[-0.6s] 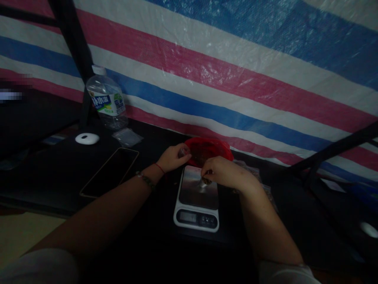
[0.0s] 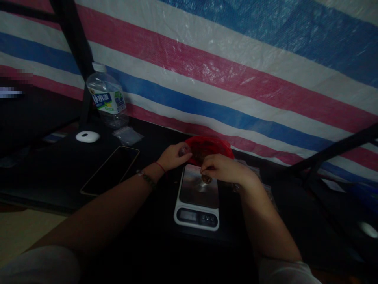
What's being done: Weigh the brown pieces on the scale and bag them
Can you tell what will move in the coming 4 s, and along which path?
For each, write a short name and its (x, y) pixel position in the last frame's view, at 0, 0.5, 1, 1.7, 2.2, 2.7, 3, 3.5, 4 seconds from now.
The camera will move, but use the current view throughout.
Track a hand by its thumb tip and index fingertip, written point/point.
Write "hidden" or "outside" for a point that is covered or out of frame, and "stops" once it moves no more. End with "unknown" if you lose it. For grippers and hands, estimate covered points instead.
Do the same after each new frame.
right hand: (205, 173)/(202, 178) (179, 178)/(177, 181) (179, 184)/(178, 184) (208, 178)/(205, 180) (210, 176)/(207, 178) (210, 154)/(203, 154) (200, 155)/(196, 156) (198, 156)/(195, 158) (201, 154)/(197, 154)

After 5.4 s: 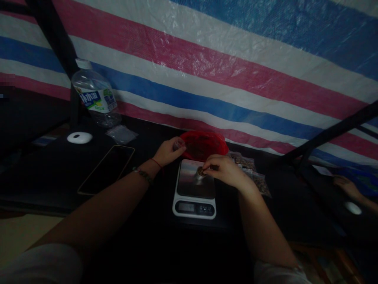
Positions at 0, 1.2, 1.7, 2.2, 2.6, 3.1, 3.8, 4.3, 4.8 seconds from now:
small clear plastic cup: (200, 173) (202, 172) (202, 171) (212, 164) (215, 162) (212, 163) (207, 163) (205, 158) (195, 151)
small clear zip bag: (177, 145) (178, 145) (178, 144) (178, 144) (178, 144) (178, 144) (180, 147) (182, 153) (184, 151)
portion of brown pieces: (201, 171) (203, 172) (202, 169) (214, 162) (216, 161) (213, 162) (207, 162) (205, 157) (191, 151)
left hand: (185, 148)/(184, 145) (185, 148)/(183, 144) (186, 147)/(184, 144) (186, 147)/(184, 144) (186, 148)/(184, 145) (186, 147)/(184, 144) (188, 152)/(186, 145) (190, 161)/(190, 151) (191, 162)/(191, 147)
right hand: (204, 171)/(202, 173) (201, 183)/(197, 158) (200, 179)/(197, 156) (207, 172)/(210, 153) (208, 170)/(212, 159) (206, 172)/(209, 159) (203, 170)/(205, 156) (201, 164)/(204, 150) (193, 156)/(189, 145)

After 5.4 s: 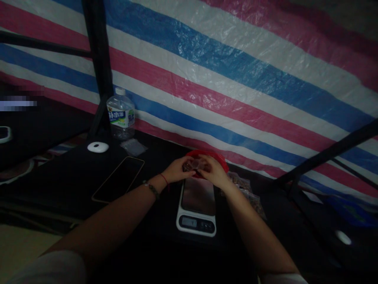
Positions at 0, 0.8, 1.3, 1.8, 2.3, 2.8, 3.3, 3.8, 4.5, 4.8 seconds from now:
small clear plastic cup: (200, 165) (199, 188) stops
small clear zip bag: (188, 166) (179, 157) (181, 157) (178, 156) (179, 156) (183, 159) (185, 157) (195, 159) (216, 153) (216, 151)
portion of brown pieces: (188, 166) (179, 157) (180, 158) (178, 157) (179, 156) (183, 160) (189, 160) (195, 161) (215, 157) (216, 153)
left hand: (194, 174)/(195, 162) (187, 159)/(184, 149) (189, 160)/(185, 150) (187, 159)/(184, 149) (187, 159)/(184, 149) (190, 163)/(187, 149) (188, 165)/(187, 149) (192, 164)/(189, 146) (223, 147)/(215, 147) (215, 144)/(211, 146)
right hand: (199, 170)/(197, 156) (214, 200)/(210, 193) (219, 233)/(212, 221) (212, 239)/(209, 225) (212, 238)/(210, 224) (219, 185)/(214, 171) (185, 165)/(184, 160) (205, 156)/(199, 156) (226, 147)/(221, 147) (225, 148)/(223, 149)

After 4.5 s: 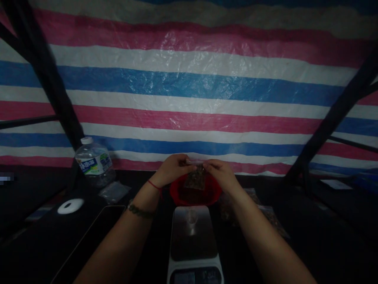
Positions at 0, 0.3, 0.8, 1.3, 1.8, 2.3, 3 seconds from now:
small clear zip bag: (195, 176) (196, 173) (195, 173) (198, 176) (199, 181) (203, 185) (200, 172)
portion of brown pieces: (194, 181) (196, 175) (195, 175) (198, 179) (199, 183) (203, 187) (200, 173)
left hand: (198, 168)/(191, 169) (191, 165)/(190, 168) (190, 164)/(189, 167) (194, 166)/(192, 170) (196, 170)/(196, 173) (198, 174)/(197, 178) (194, 164)/(194, 160)
right hand: (203, 165)/(200, 166) (203, 166)/(204, 167) (203, 167)/(204, 167) (203, 167)/(204, 168) (202, 170)/(202, 170) (200, 174)/(199, 173) (195, 176)/(193, 169)

